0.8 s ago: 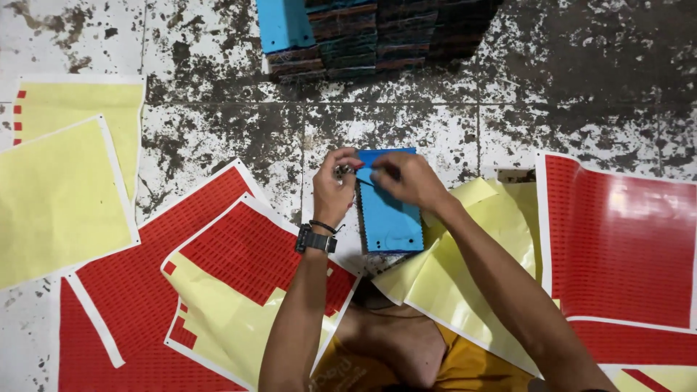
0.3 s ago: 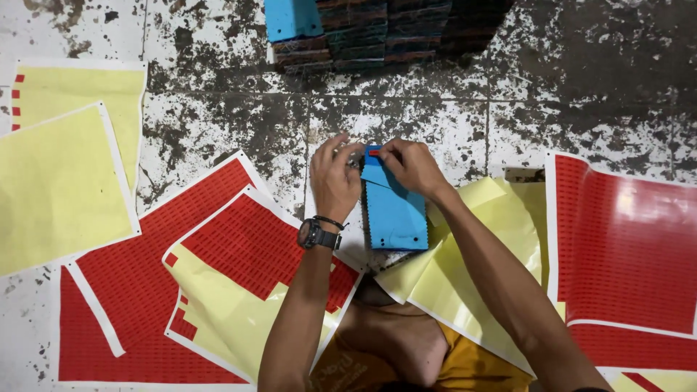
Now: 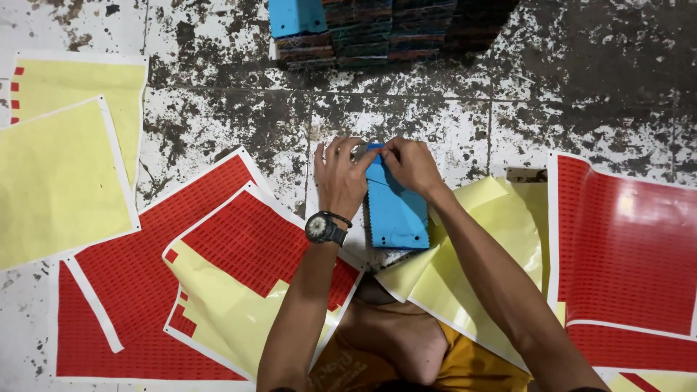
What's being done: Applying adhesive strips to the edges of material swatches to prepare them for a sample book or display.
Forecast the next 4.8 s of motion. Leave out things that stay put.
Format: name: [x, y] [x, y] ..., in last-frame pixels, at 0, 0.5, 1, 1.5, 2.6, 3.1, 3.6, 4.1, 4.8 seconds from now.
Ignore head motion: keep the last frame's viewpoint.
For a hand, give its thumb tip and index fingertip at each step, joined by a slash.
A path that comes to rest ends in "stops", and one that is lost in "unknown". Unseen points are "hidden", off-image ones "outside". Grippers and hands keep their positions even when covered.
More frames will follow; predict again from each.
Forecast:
small red adhesive strip: hidden hidden [357, 153] [376, 157] hidden hidden hidden hidden hidden
small red adhesive strip: hidden hidden hidden hidden [359, 154] [373, 155] [374, 151] hidden hidden
small red adhesive strip: hidden hidden hidden hidden hidden hidden hidden [344, 174] [378, 162]
left hand: [356, 159]/[372, 152] [342, 167]/[355, 143] [342, 164]/[351, 142] [353, 165]/[371, 138] [347, 153]/[349, 134] [353, 163]/[370, 142] [356, 162]/[370, 157] [344, 153]/[346, 134] [344, 138]/[346, 133]
right hand: [387, 156]/[385, 157] [390, 147]/[389, 149] [389, 174]/[390, 168] [387, 159]/[384, 160] [392, 176]/[394, 171] [382, 161]/[380, 161] [384, 156]/[385, 157] [390, 149]/[395, 159] [390, 166]/[386, 168]

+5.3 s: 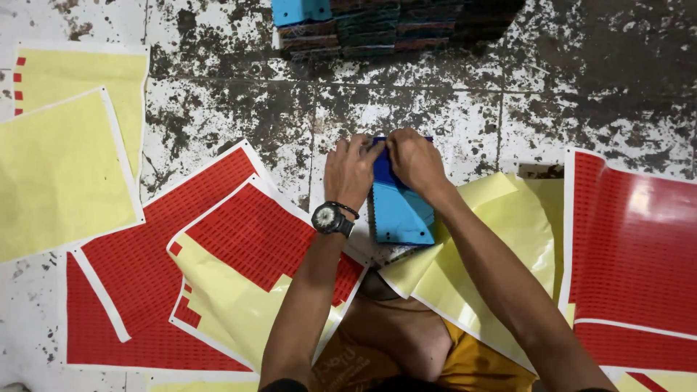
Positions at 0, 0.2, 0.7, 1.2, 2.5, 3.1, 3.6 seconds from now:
small red adhesive strip: hidden hidden [354, 172] [380, 168] [386, 143] hidden hidden
left hand: [364, 149]/[379, 144] [362, 153]/[377, 145] [359, 135]/[369, 119] [365, 130]/[371, 125] [359, 150]/[372, 138] [373, 137]/[382, 146] [372, 132]/[366, 155]
right hand: [391, 145]/[391, 143] [397, 144]/[397, 127] [396, 180]/[395, 168] [390, 172]/[387, 173] [403, 136]/[406, 139] [404, 180]/[405, 176] [396, 170]/[399, 149]

